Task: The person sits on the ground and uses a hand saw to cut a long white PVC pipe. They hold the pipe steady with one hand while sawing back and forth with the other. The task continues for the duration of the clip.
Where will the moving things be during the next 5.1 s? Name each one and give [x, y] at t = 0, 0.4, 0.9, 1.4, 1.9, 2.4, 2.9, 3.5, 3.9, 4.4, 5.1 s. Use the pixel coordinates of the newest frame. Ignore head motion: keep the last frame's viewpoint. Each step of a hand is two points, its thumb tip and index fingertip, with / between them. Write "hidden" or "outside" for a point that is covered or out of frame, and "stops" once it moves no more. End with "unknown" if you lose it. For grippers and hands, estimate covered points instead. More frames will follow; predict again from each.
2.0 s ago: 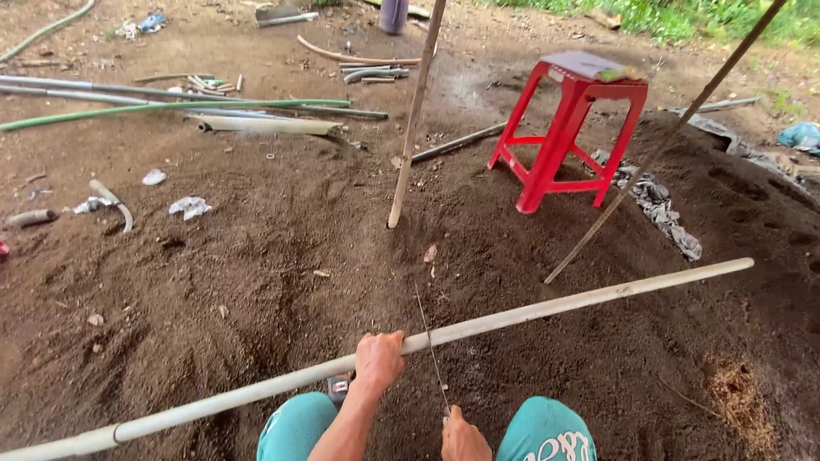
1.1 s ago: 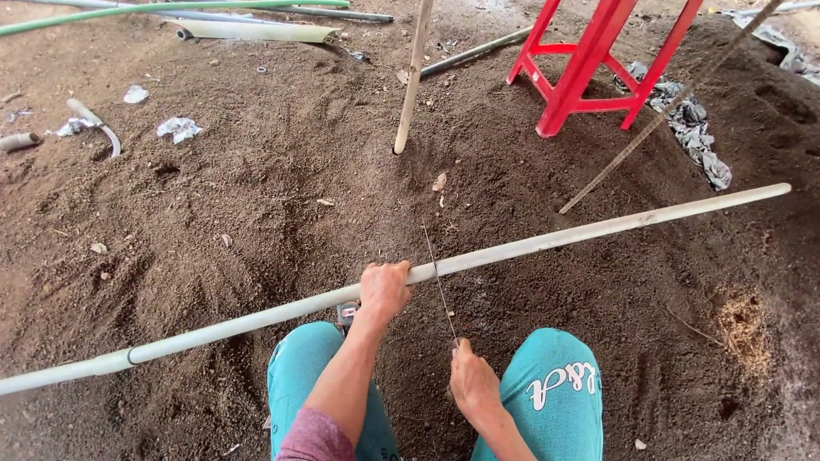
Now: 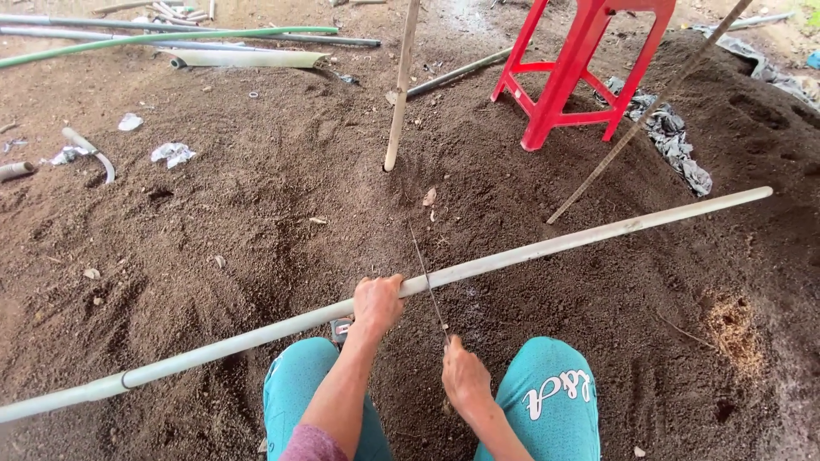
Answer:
thin hand saw: [429, 287] [429, 283] [431, 291] [434, 299] [437, 305] [432, 289] [435, 295] [433, 299] [434, 295] [436, 297] [430, 279]
right hand: [449, 347]/[451, 350] [450, 347]/[453, 348] [449, 352]/[452, 355] [450, 362]/[453, 364] [454, 365]/[455, 369] [453, 353]/[452, 358] [450, 357]/[436, 363] [451, 354]/[438, 368] [451, 362]/[450, 361] [449, 359]/[451, 363] [449, 344]/[451, 352]

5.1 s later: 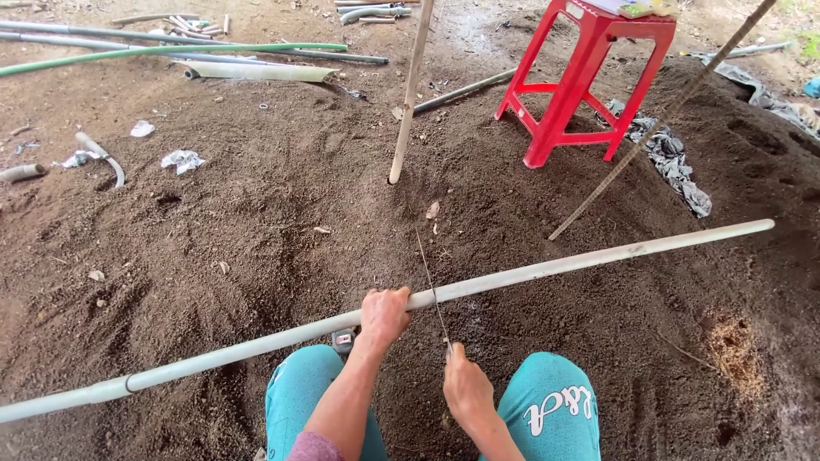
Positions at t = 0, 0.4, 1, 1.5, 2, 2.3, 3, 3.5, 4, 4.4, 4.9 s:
thin hand saw: [433, 289] [434, 290] [440, 311] [437, 296] [434, 286] [439, 308] [435, 299] [439, 310] [437, 294] stops
right hand: [450, 354]/[453, 363] [448, 355]/[453, 363] [456, 374]/[460, 383] [452, 360]/[456, 367] [450, 352]/[454, 360] [455, 372]/[459, 378] [451, 368]/[456, 372] [454, 376]/[458, 381] [451, 361]/[459, 364] [451, 355]/[456, 362] [450, 354]/[456, 359]

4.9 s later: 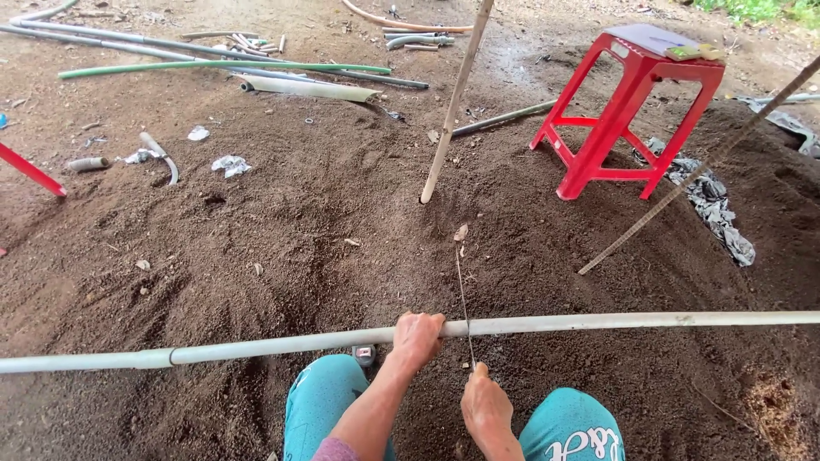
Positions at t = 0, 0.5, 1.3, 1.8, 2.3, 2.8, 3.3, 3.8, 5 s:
right hand: [472, 377]/[478, 383] [473, 387]/[478, 387] [476, 380]/[479, 383] [478, 393]/[482, 389] [486, 396]/[489, 389] [481, 390]/[482, 391] [474, 379]/[478, 386] [474, 383]/[477, 392] [471, 393]/[474, 401]

